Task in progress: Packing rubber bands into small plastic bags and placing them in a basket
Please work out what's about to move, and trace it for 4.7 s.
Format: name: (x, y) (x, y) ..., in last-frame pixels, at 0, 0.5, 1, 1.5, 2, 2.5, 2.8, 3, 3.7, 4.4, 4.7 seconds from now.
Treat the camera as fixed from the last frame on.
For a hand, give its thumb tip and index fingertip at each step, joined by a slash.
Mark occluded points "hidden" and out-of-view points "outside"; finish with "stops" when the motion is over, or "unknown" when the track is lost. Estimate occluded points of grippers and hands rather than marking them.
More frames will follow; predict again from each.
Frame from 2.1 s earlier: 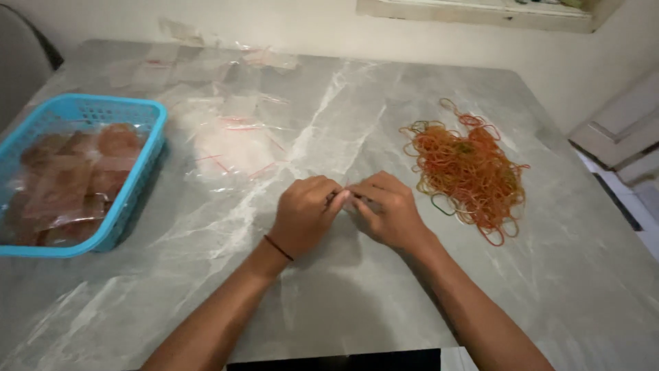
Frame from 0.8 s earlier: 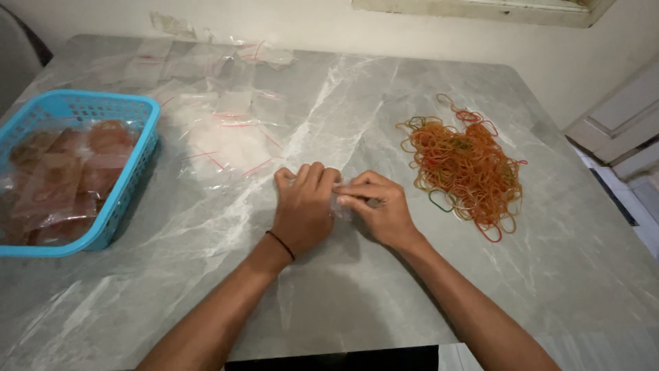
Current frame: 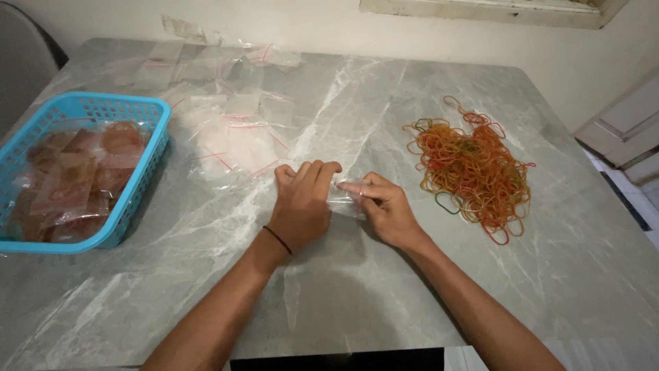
small clear plastic bag: (343, 196) (335, 191) (337, 192) (344, 187) (348, 192) (349, 197) (347, 196) (345, 192) (340, 190) (339, 200) (328, 192)
left hand: (327, 196)/(338, 170) (308, 196)/(329, 160) (321, 191)/(321, 162) (325, 191)/(321, 155) (333, 193)/(332, 162) (328, 191)/(331, 160) (328, 196)/(330, 162) (322, 195)/(324, 164) (328, 190)/(330, 163) (322, 189)/(331, 179) (310, 183)/(320, 173)
right hand: (353, 193)/(341, 185) (341, 206)/(343, 182) (352, 194)/(347, 182) (352, 199)/(357, 172) (351, 196)/(347, 185) (352, 199)/(344, 179) (345, 206)/(344, 175) (344, 208)/(346, 176) (345, 204)/(342, 181) (341, 211)/(336, 188) (343, 205)/(340, 189)

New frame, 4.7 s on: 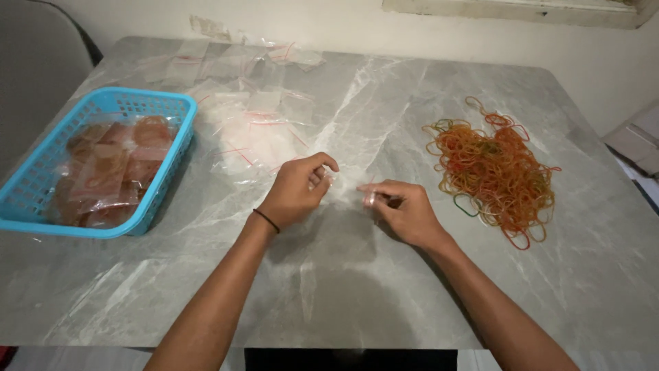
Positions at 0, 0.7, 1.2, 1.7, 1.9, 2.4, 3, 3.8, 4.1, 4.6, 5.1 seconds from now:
small clear plastic bag: (346, 190) (363, 206) (350, 193) (318, 172) (315, 173) (316, 171) (315, 172) (318, 171) (320, 167) stops
dark green rubber band: hidden hidden hidden hidden hidden (399, 185) (372, 194) stops
red rubber band: hidden hidden hidden hidden hidden (401, 199) (381, 214) stops
yellow-brown rubber band: hidden hidden hidden hidden hidden hidden hidden hidden (428, 163) (365, 197) (365, 197)
left hand: (328, 180)/(338, 170) (359, 209)/(369, 185) (353, 196)/(347, 185) (325, 182)/(319, 166) (325, 182)/(316, 166) (321, 183)/(316, 165) (322, 183)/(316, 165) (324, 185)/(319, 167) (324, 180)/(321, 162) (325, 177)/(321, 160) (330, 178)/(325, 162)
right hand: (360, 203)/(357, 187) (357, 216)/(361, 203) (367, 200)/(365, 196) (489, 170)/(494, 166) (503, 158)/(500, 160) (408, 178)/(409, 173) (384, 187)/(383, 183) (472, 162)/(473, 157) (438, 163)/(440, 158) (429, 170)/(422, 164) (504, 163)/(506, 160)

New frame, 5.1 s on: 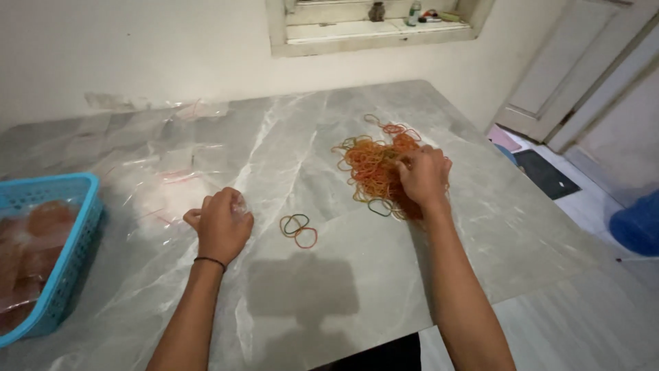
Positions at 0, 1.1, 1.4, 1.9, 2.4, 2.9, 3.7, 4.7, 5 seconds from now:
yellow rubber band: hidden (298, 210) (321, 183) (311, 199) (305, 213) stops
tan-orange rubber band: hidden hidden hidden hidden hidden (379, 161) (295, 234) (285, 252) (285, 252)
orange rubber band: hidden hidden hidden hidden hidden hidden hidden (391, 168) (353, 182)
right hand: (398, 164)/(400, 161) (297, 211)/(294, 209) (323, 186)/(322, 182) (313, 199)/(309, 196) (359, 173)/(357, 170) (381, 160)/(378, 156) (315, 214)/(299, 216) (389, 167)/(390, 163) (353, 177)/(354, 175)

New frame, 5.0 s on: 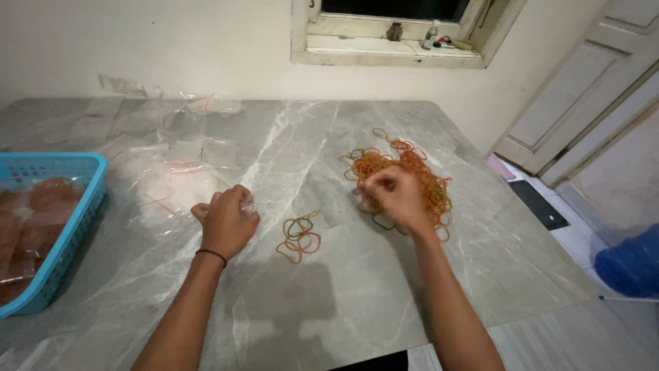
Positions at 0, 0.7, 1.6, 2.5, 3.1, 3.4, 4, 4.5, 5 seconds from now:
orange rubber band: (360, 192) (297, 240) stops
red rubber band: hidden hidden hidden hidden hidden hidden (371, 192) (329, 199) (291, 242)
right hand: (363, 186)/(364, 184) (388, 194)/(391, 185) (407, 177)/(405, 174) (397, 180)/(397, 175) (392, 182)/(391, 178) (382, 182)/(380, 181) (375, 183)/(372, 183) (344, 195)/(345, 191) (340, 200)/(335, 193)

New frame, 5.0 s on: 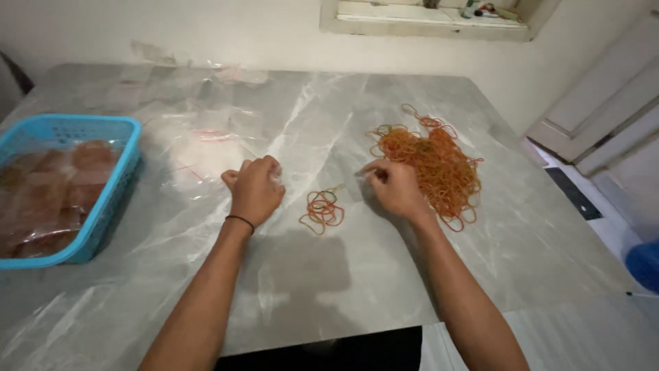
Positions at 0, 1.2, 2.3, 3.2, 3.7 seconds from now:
small clear plastic bag: (277, 178) (275, 178) (303, 204) (303, 197) (296, 186)
left hand: (278, 188)/(277, 174) (284, 191)/(278, 176) (307, 211)/(305, 210) (305, 211)/(304, 201) (305, 189)/(298, 185)
right hand: (366, 177)/(361, 170) (341, 198)/(329, 181) (340, 199)/(335, 192) (352, 192)/(325, 187) (350, 186)/(334, 176)

